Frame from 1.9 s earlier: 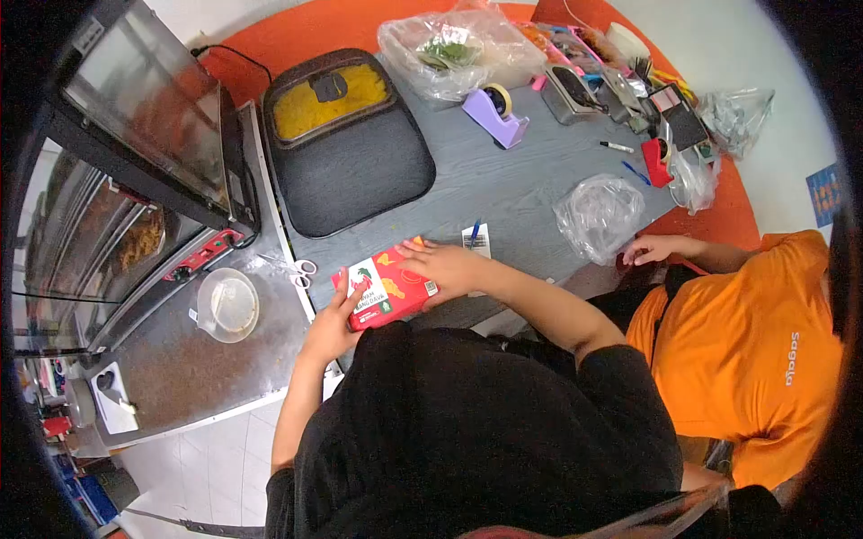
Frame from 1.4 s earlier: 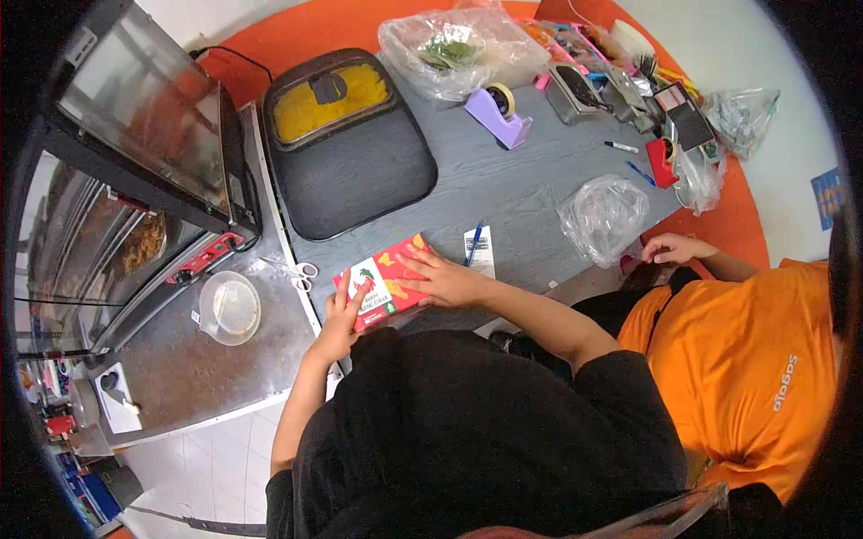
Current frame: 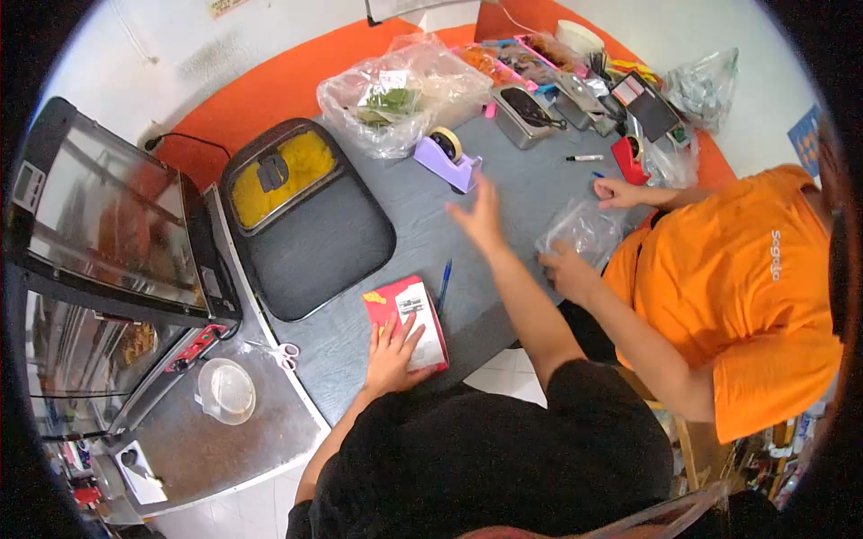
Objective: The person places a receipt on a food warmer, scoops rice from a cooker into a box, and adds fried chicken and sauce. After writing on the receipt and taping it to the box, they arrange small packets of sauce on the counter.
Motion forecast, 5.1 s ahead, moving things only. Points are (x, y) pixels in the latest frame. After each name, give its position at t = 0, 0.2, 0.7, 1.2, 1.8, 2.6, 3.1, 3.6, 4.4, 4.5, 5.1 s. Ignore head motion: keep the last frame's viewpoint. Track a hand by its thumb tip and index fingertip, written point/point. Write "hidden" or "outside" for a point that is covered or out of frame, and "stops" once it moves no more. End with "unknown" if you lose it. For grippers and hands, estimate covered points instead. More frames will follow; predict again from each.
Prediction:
red takeaway box: (406, 325) (405, 326) (405, 326) (405, 327) (406, 326) (405, 324) (405, 325) (406, 326) (522, 262) (560, 235) (579, 223)
white paper receipt: (421, 325) (420, 319) (418, 317) (416, 319) (415, 320) (418, 325) (417, 330) (424, 353) (550, 263) (587, 238) (597, 224)
purple tape dispenser: (448, 160) (446, 158) (452, 167) (464, 168) stops
left hand: (433, 369)/(421, 327) (425, 360)/(418, 327) (423, 355)/(415, 324) (423, 356)/(409, 318) (422, 355)/(406, 318) (423, 357)/(404, 319) (424, 359)/(413, 325) (423, 360)/(410, 332) (458, 331)/(455, 283) (462, 333)/(465, 294) (380, 369)/(378, 351)
right hand: (448, 209)/(472, 175) (452, 175)/(470, 152) (465, 186)/(461, 185) (464, 187)/(462, 192) (461, 195)/(484, 178) (435, 328)/(432, 279) (438, 319)/(437, 291) (395, 320)/(379, 279) (551, 290)/(540, 276) (581, 260)/(576, 251) (590, 234)/(584, 230)

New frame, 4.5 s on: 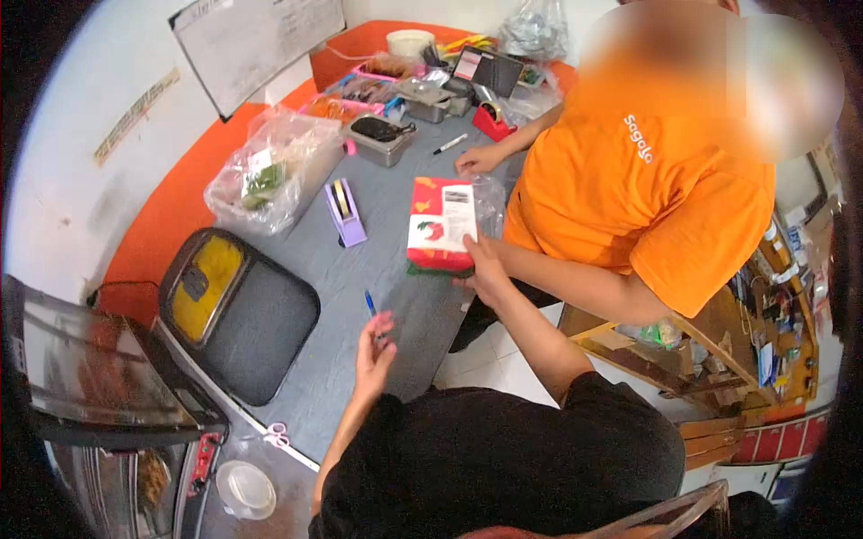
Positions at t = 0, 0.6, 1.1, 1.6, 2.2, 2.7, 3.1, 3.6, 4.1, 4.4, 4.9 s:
red takeaway box: (442, 225) (471, 203) (465, 192) stops
white paper receipt: (460, 217) (486, 195) hidden hidden hidden hidden hidden hidden hidden hidden hidden
purple tape dispenser: (345, 213) (345, 213) (345, 213) (345, 213) (345, 213) (345, 213) (345, 213) (345, 213) (345, 213) (343, 209) (307, 268)
clear plastic bowl: (245, 489) (245, 489) (245, 489) (245, 489) (231, 500) stops
left hand: (393, 348)/(380, 315) (353, 409)/(343, 395) (325, 438)/(320, 430) (290, 491)/(274, 496) (254, 526)/(248, 524) (289, 489)/(267, 492) (353, 486)/(336, 485) (368, 475)/(356, 471) (329, 431)/(320, 425) (328, 421)/(327, 423) (317, 423)/(318, 426)
right hand: (465, 237)/(463, 231) (484, 208)/(479, 207) (390, 299)/(378, 283) (564, 480)/(571, 485) outside/(519, 522) outside (541, 467)/(535, 457) (501, 443)/(492, 432) (360, 298)/(370, 270) (338, 234)/(357, 208) (362, 186)/(368, 182)

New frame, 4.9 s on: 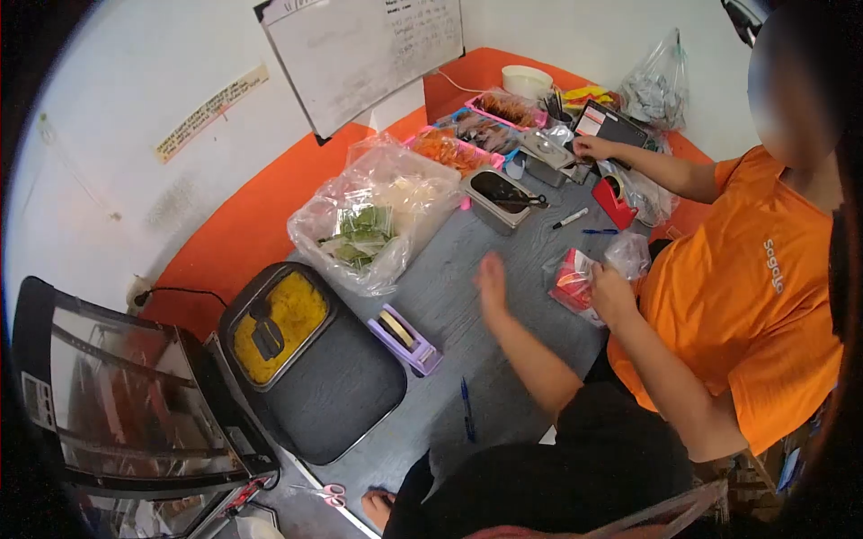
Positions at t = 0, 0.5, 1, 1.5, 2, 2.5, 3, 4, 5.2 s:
blue ballpoint pen: (468, 408) (468, 408) (468, 408) (468, 408) (468, 408) (468, 408) (468, 408) (462, 412) (347, 492)
steel sauce pan with ladle: (500, 199) (502, 228) (442, 282) stops
pink plastic basket: (454, 154) (454, 154) (454, 154) (462, 164) (504, 212) (514, 232) (524, 241) (549, 384) (463, 445)
bunch of small orange sauce packets: hidden hidden hidden hidden (522, 230) (530, 250) (539, 265) (569, 396) (503, 440)
bunch of small orange sauce packets: hidden hidden hidden hidden (493, 236) (500, 256) (509, 267) (536, 414) (479, 479)
left hand: (381, 493)/(380, 494) (379, 495)/(374, 499) (373, 483)/(369, 486) (359, 469)/(356, 473) (380, 491)/(375, 494) (382, 369)/(374, 355) (374, 259)/(374, 248) (472, 451)/(474, 435) (373, 508)/(358, 497)
right hand: (482, 262)/(485, 254) (530, 246)/(524, 242) (492, 223)/(488, 223) (480, 190)/(479, 191) (496, 250)/(498, 247) (501, 274)/(502, 269) (508, 290)/(509, 287) (535, 437)/(532, 433) (502, 494)/(499, 487)

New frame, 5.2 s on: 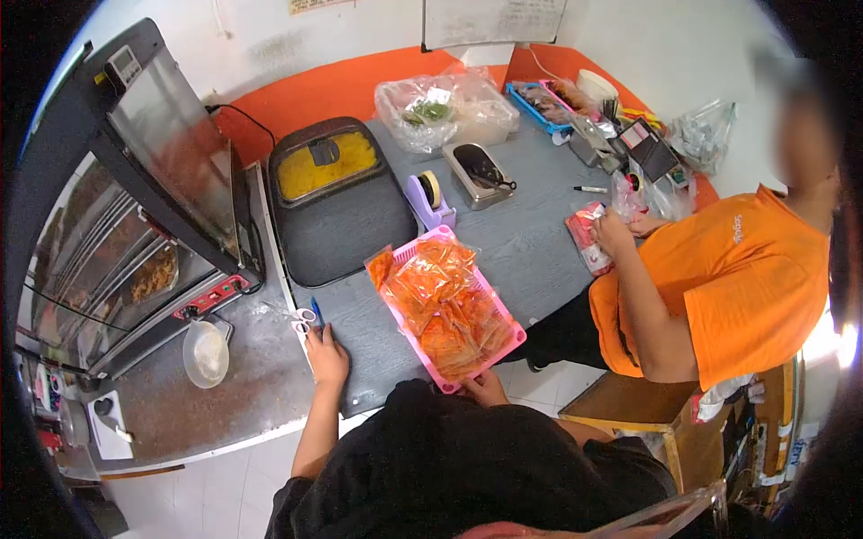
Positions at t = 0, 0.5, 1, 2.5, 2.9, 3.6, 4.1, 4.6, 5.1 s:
pink plastic basket: (445, 307) (409, 294) stops
bunch of small orange sauce packets: (479, 323) (444, 311) (444, 312) (448, 300) (518, 236) (550, 226) stops
bunch of small orange sauce packets: (446, 346) (409, 332) (406, 331) (406, 331) (406, 331) (406, 331) (402, 338) stops
left hand: (334, 344)/(326, 327) (346, 345)/(330, 328) (374, 359)/(370, 352) (358, 375)/(356, 367) (351, 384)/(348, 378) (366, 383)/(362, 376) (360, 396)/(357, 388) stops
right hand: (460, 376)/(458, 372) (426, 366)/(423, 372) (460, 297)/(454, 286) (459, 292)/(452, 294) (524, 232)/(517, 230) (421, 305)/(408, 299) (414, 359)/(392, 324) (411, 337)/(389, 322) (423, 362)/(400, 341)

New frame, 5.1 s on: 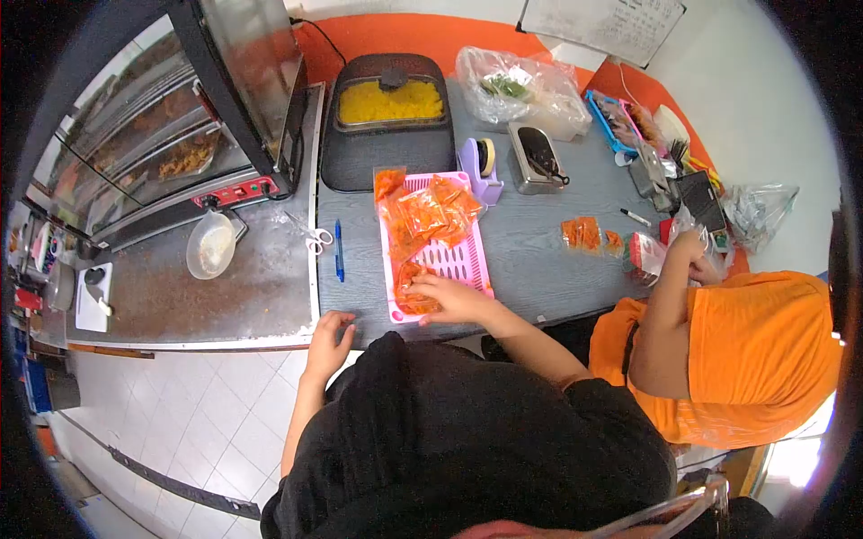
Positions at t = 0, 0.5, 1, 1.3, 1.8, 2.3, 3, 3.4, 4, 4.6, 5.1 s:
pink plastic basket: (436, 247) (436, 247) (436, 247) (436, 247) (403, 251) stops
bunch of small orange sauce packets: (415, 290) (401, 274) (267, 285) stops
pair of orange sauce pouches: hidden hidden (420, 189) (420, 189) (420, 189) (423, 182) (481, 259) stops
left hand: (352, 329)/(351, 321) (322, 333)/(320, 326) (294, 360)/(292, 352) (319, 337)/(320, 330) (360, 304)/(356, 291) (338, 309)/(333, 299) (438, 352)/(445, 346) (506, 459)/(511, 458) (481, 523)/(484, 517) (312, 490)/(303, 483) (232, 513)/(232, 507)
right hand: (423, 318)/(408, 289) (404, 270)/(394, 258) (271, 310)/(259, 290) (411, 241)/(415, 213) (441, 259)/(437, 232) (447, 199)/(444, 196) (488, 383)/(498, 372) outside/(415, 532) outside outside (309, 533)/(312, 524)

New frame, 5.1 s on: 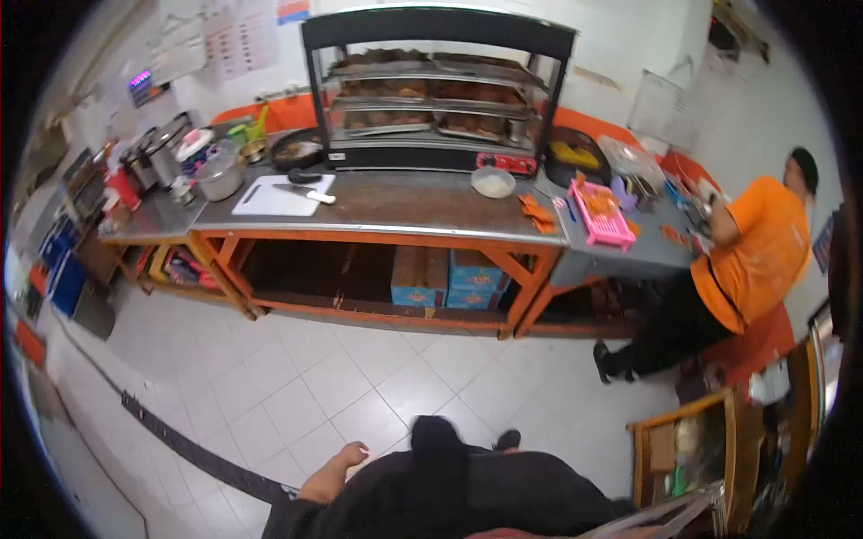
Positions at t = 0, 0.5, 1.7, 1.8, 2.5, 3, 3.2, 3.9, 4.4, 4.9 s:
bunch of orange sauce pouches: hidden hidden (601, 203) (601, 203) (601, 203) (610, 196) (610, 205) (626, 207) (620, 209) (632, 209)
left hand: (366, 456)/(366, 451) (303, 430)/(301, 435) (550, 288)/(547, 293) (575, 259)/(575, 262) (602, 209)/(602, 207) (594, 209)/(587, 197) (589, 211)/(582, 205) (611, 191)/(613, 188) (621, 194)/(620, 193) (620, 214)/(619, 213)
right hand: (501, 452)/(499, 448) (490, 459)/(494, 453) (611, 306)/(610, 304) (620, 284)/(619, 283) (611, 207)/(606, 199) (622, 186)/(618, 187) (624, 194)/(620, 195) (635, 196)/(633, 194) (629, 204)/(628, 203) (644, 198)/(642, 197)

